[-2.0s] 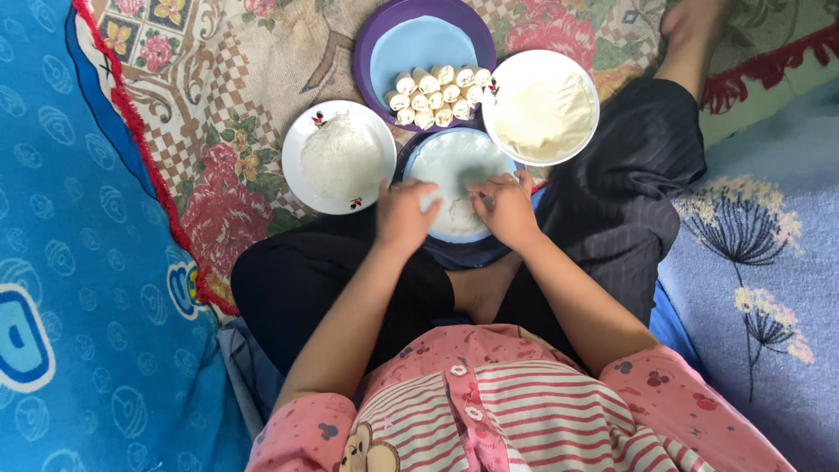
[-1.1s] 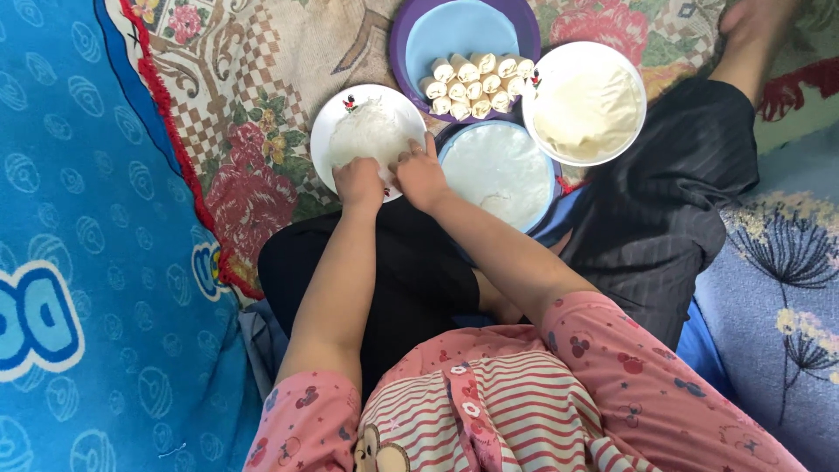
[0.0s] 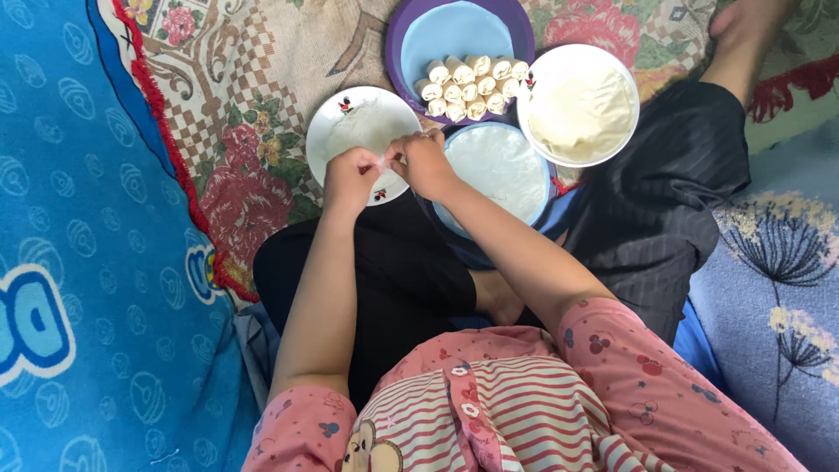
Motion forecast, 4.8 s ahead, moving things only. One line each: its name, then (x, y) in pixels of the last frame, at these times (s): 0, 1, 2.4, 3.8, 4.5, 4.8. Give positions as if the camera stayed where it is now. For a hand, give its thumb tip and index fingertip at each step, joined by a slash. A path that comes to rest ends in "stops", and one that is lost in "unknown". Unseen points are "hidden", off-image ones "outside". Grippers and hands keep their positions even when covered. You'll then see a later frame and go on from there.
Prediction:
clump of white shredded filling: (381, 163) (376, 165) (500, 209) (497, 220) (489, 225) (489, 225)
left hand: (379, 169)/(379, 161) (372, 168)/(374, 163) (493, 210)/(494, 205) (493, 218)/(495, 209) (432, 188)/(425, 177) (434, 188)/(426, 179)
right hand: (390, 165)/(392, 165) (382, 167)/(384, 166) (504, 212)/(502, 205) (504, 221)/(503, 215) (453, 185)/(447, 177) (450, 183)/(449, 179)

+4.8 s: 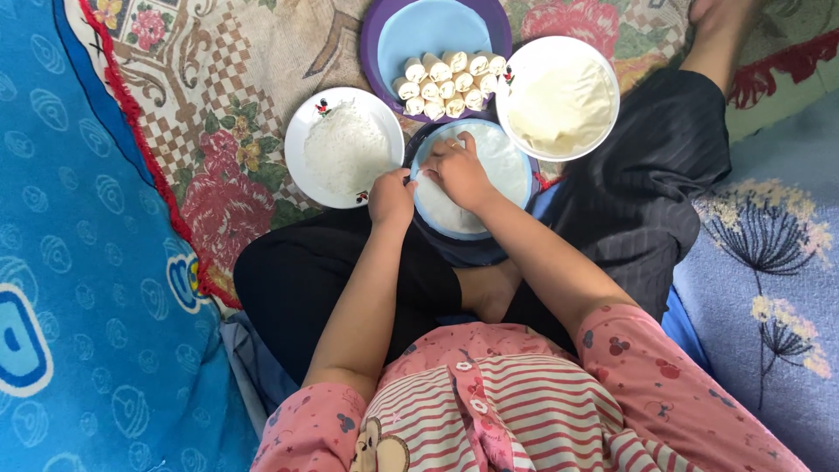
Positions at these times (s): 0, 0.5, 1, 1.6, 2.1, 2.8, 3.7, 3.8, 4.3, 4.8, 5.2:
left hand: (414, 180)/(405, 172) (411, 182)/(407, 181) (460, 193)/(457, 191) (475, 211)/(468, 189) (471, 209)/(473, 196) (469, 210)/(471, 200) (470, 214)/(467, 200) (470, 213)/(470, 199) (473, 217)/(469, 197) (467, 215)/(468, 202) (466, 214)/(468, 203)
right hand: (429, 175)/(427, 171) (422, 171)/(430, 170) (475, 190)/(476, 184) (492, 212)/(487, 189) (483, 208)/(481, 203) (485, 213)/(484, 209) (484, 216)/(484, 209) (483, 216)/(486, 209) (489, 207)/(489, 199) (487, 210)/(485, 206) (480, 214)/(481, 211)

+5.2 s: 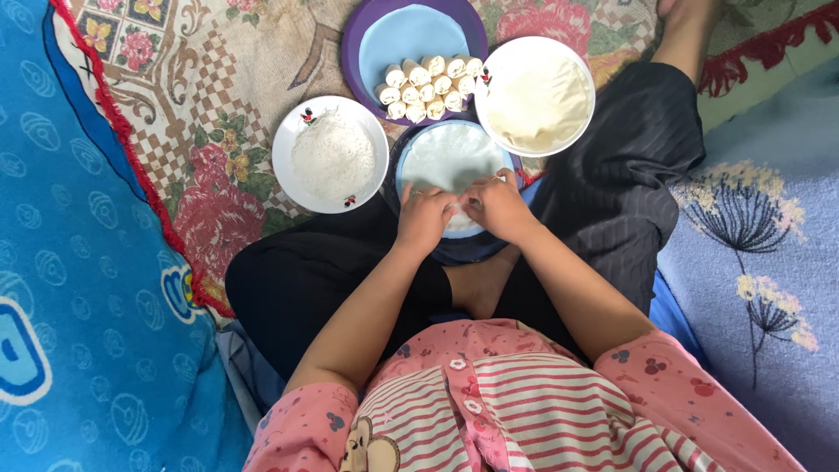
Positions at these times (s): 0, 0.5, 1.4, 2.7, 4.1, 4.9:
clump of white shredded filling: (460, 210) (459, 212) (449, 195) stops
pinch of white shredded filling: hidden hidden (354, 170) (334, 160) (346, 167) (355, 163)
left hand: (453, 212)/(454, 201) (455, 210)/(452, 203) (345, 173)/(340, 165) (334, 173)/(326, 168) (338, 182)/(334, 174) (349, 172)/(346, 170)
right hand: (467, 211)/(467, 207) (464, 208)/(464, 204) (370, 173)/(368, 169) (342, 160)/(335, 157) (363, 161)/(358, 159) (365, 171)/(366, 170)

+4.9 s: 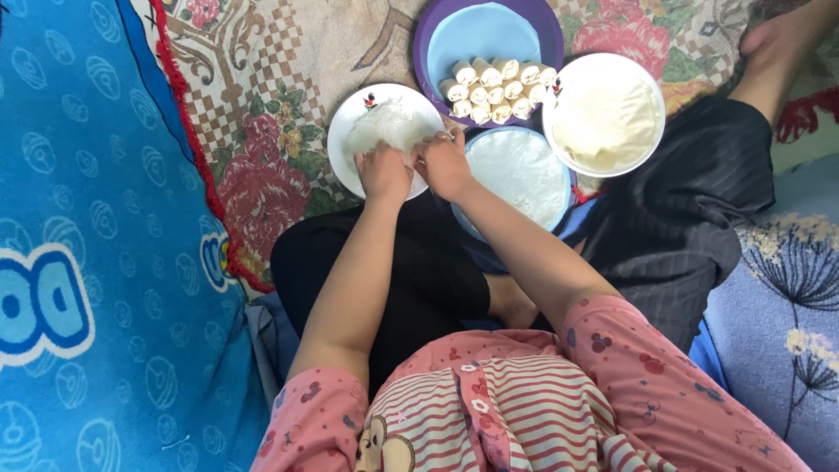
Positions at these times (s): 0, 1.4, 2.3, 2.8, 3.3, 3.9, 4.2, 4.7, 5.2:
clump of white shredded filling: (509, 203) (509, 203) (511, 221) (511, 216) stops
pinch of white shredded filling: (408, 157) (471, 152) (514, 212) hidden hidden hidden hidden hidden hidden
left hand: (402, 166)/(399, 163) (468, 162)/(468, 150) (501, 216)/(509, 210) (502, 224)/(506, 201) (495, 219)/(498, 215) (488, 203)/(494, 184) (489, 214)/(493, 202) (500, 233)/(507, 202) (496, 221)/(502, 200)
right hand: (415, 167)/(417, 165) (472, 156)/(471, 143) (526, 218)/(522, 214) (521, 230)/(518, 203) (513, 226)/(510, 213) (519, 216)/(510, 192) (510, 220)/(508, 208) (518, 231)/(514, 212) (521, 231)/(518, 205)

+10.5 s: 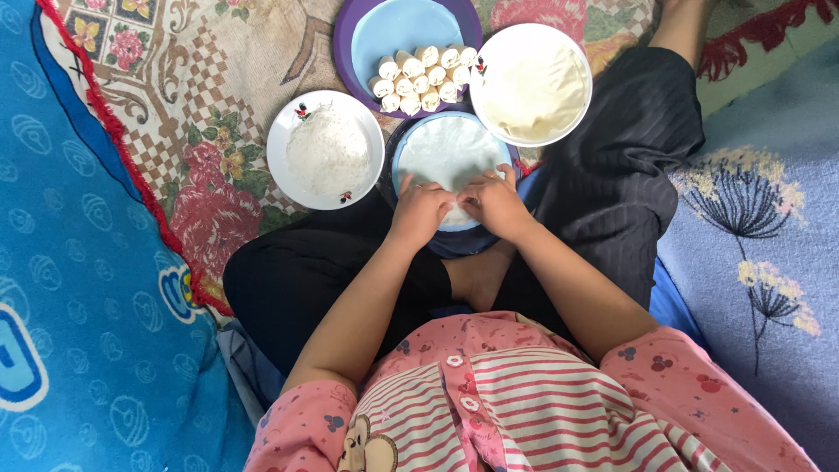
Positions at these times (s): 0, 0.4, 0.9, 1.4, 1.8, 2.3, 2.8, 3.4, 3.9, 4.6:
left hand: (449, 206)/(454, 200) (446, 201)/(449, 193) (445, 205)/(448, 197) (441, 206)/(443, 190) (443, 205)/(443, 192) (447, 213)/(445, 188) (446, 207)/(447, 196) (455, 214)/(441, 182) (460, 212)/(457, 190) (450, 208)/(453, 194)

